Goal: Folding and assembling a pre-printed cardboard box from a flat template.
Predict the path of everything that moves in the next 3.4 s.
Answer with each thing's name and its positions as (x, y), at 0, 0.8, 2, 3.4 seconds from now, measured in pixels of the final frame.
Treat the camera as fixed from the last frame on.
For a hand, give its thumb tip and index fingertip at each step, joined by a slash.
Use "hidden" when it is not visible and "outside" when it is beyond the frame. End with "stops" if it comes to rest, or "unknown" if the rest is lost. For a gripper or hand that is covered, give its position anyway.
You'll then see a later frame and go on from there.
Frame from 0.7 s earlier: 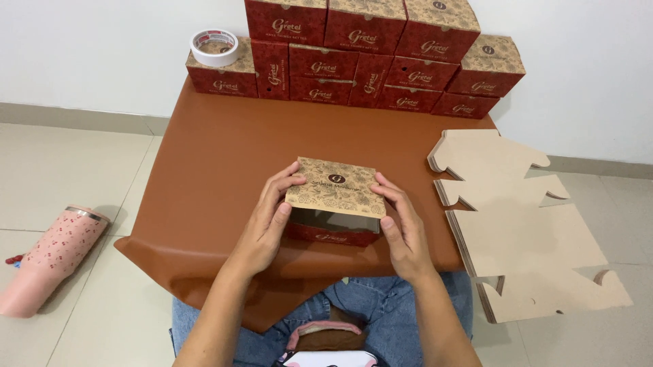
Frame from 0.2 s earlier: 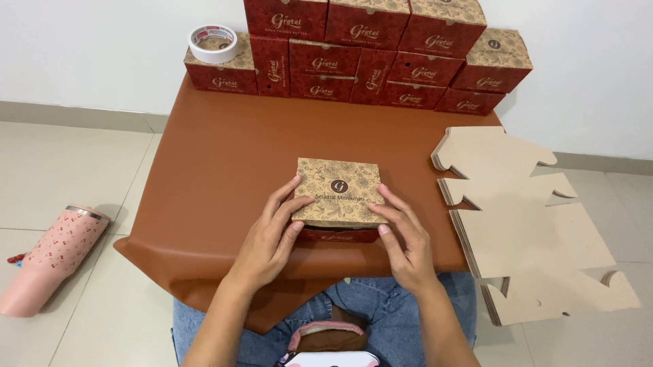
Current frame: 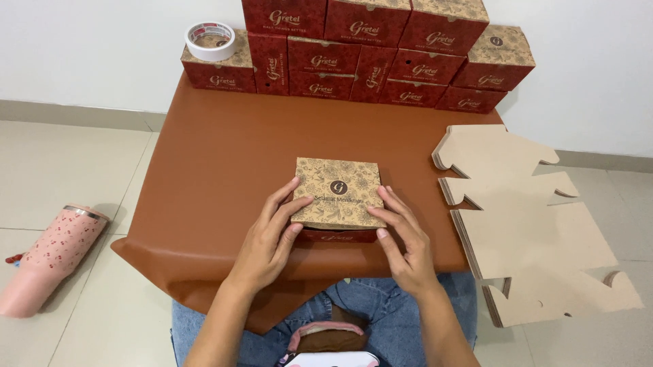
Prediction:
red cardboard box with tan floral lid: (338, 198) (339, 196) (536, 81) (524, 3)
left hand: (298, 223)/(312, 200) (304, 230)/(315, 214) (472, 113)/(470, 82) (472, 68)/(486, 43)
right hand: (380, 227)/(366, 209) (375, 233)/(363, 217) (559, 126)/(565, 85) (536, 58)/(582, 13)

